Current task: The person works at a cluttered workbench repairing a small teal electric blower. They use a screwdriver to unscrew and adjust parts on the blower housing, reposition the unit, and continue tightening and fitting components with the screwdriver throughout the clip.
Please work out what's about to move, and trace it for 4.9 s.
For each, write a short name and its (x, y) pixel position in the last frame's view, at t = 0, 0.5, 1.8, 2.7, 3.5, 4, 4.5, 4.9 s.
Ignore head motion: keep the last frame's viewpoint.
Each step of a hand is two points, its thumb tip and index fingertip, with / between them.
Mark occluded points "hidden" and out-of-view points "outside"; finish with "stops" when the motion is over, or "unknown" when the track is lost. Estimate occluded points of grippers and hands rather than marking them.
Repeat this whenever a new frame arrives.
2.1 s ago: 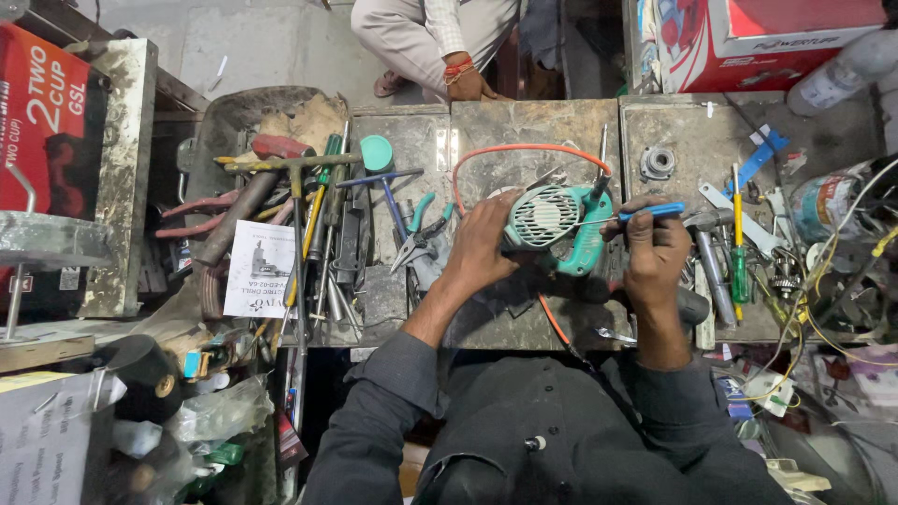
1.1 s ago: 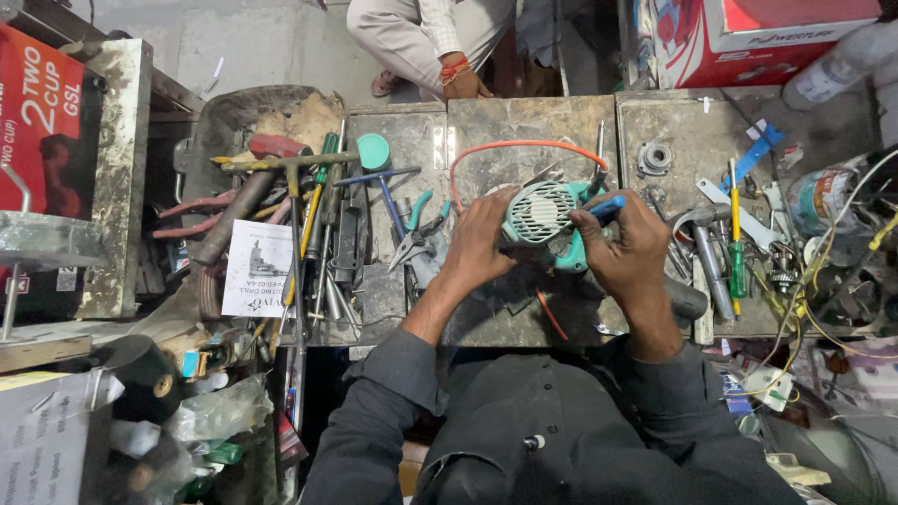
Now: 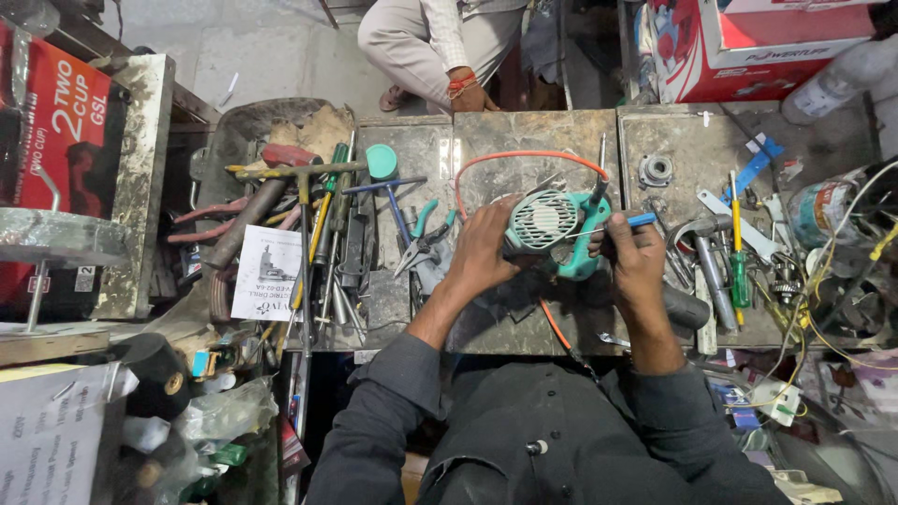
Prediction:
blue-handled screwdriver: (617, 224) (605, 230) (603, 228) (608, 231) (608, 249) (597, 244) (601, 241) (550, 243)
right hand: (616, 218)/(606, 223) (598, 226)/(592, 224) (595, 227)/(586, 225) (600, 231)/(591, 229) (604, 249)/(604, 245) (585, 245)/(584, 239) (586, 241)/(584, 237) (538, 247)/(548, 237)

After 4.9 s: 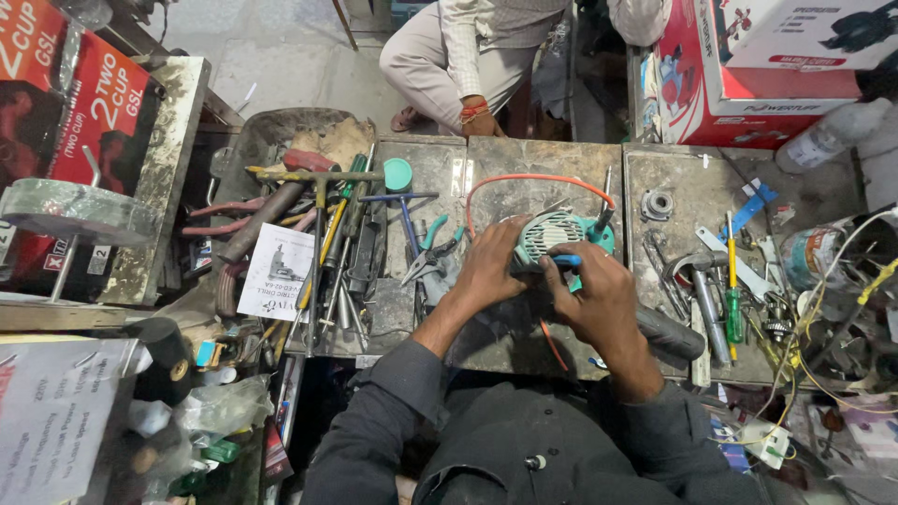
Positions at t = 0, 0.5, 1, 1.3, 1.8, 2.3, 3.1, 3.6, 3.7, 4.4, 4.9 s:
blue-handled screwdriver: (558, 260) (595, 256) (568, 246) (545, 241) (551, 241) (554, 241) (575, 243) (636, 241) (626, 240) (628, 217) (609, 228)
right hand: (547, 262)/(557, 253) (574, 254)/(576, 246) (550, 249)/(559, 242) (541, 249)/(547, 235) (557, 256)/(543, 233) (546, 251)/(546, 238) (562, 248)/(561, 239) (620, 242)/(635, 235) (611, 241)/(626, 233) (613, 217)/(617, 215) (592, 228)/(601, 222)

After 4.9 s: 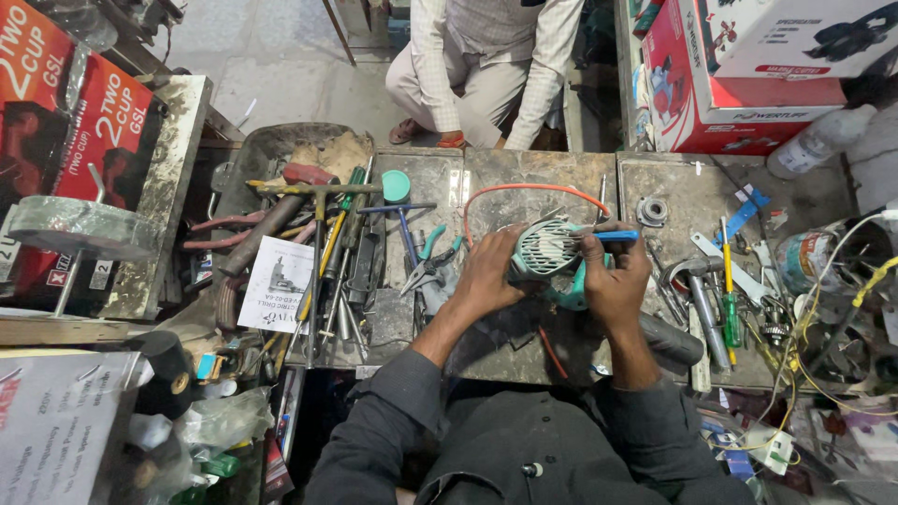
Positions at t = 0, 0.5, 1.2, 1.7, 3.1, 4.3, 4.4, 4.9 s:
right hand: (586, 236)/(595, 231) (590, 241)/(601, 232) (605, 245)/(611, 236) (577, 248)/(588, 240) (582, 250)/(590, 241) (604, 240)/(608, 234) stops

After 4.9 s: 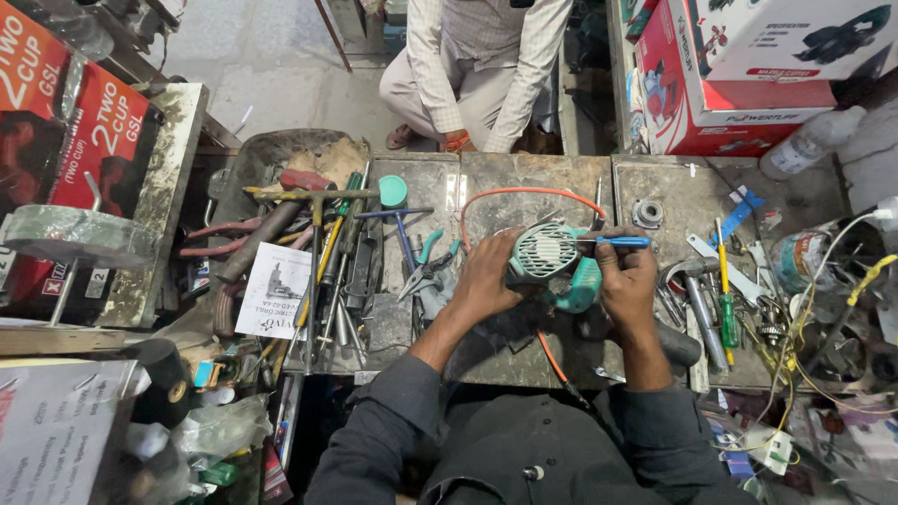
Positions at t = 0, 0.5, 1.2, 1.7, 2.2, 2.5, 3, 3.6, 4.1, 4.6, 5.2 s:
blue-handled screwdriver: (612, 241) (611, 241) (594, 244) (590, 245) (609, 243) stops
right hand: (599, 243)/(604, 235) (599, 243)/(603, 238) (582, 247)/(591, 238) (577, 248)/(585, 239) (598, 247)/(604, 240) (600, 247)/(608, 239) (600, 248)/(607, 242) (597, 245)/(603, 245) (596, 248)/(603, 250) (597, 246)/(604, 251) (595, 246)/(604, 244)

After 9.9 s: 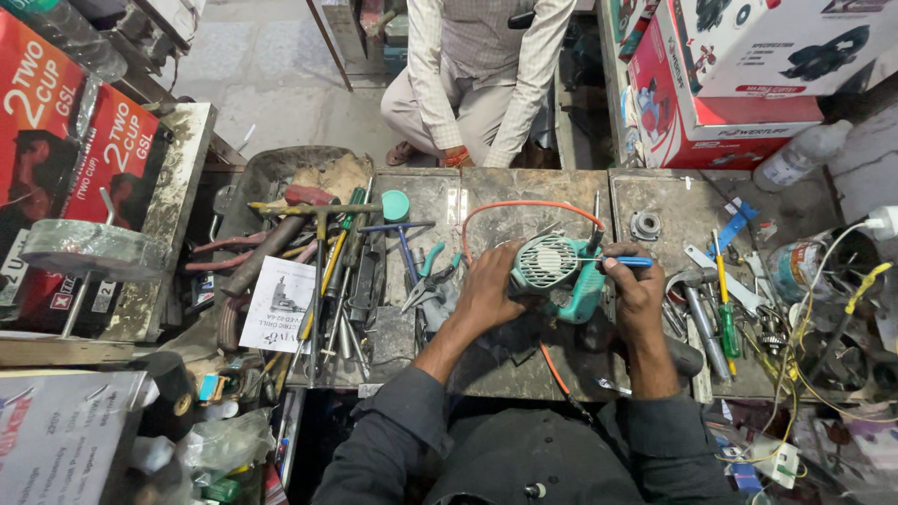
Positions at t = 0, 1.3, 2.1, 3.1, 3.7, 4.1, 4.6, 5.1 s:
blue-handled screwdriver: (615, 260) (613, 261) (618, 248) (614, 258) (612, 259) (592, 262) (616, 258) (629, 257)
right hand: (608, 262)/(608, 255) (605, 264)/(605, 257) (610, 249)/(605, 246) (606, 259)/(604, 254) (603, 261)/(602, 256) (580, 266)/(581, 259) (609, 261)/(610, 254) (631, 260)/(631, 251)

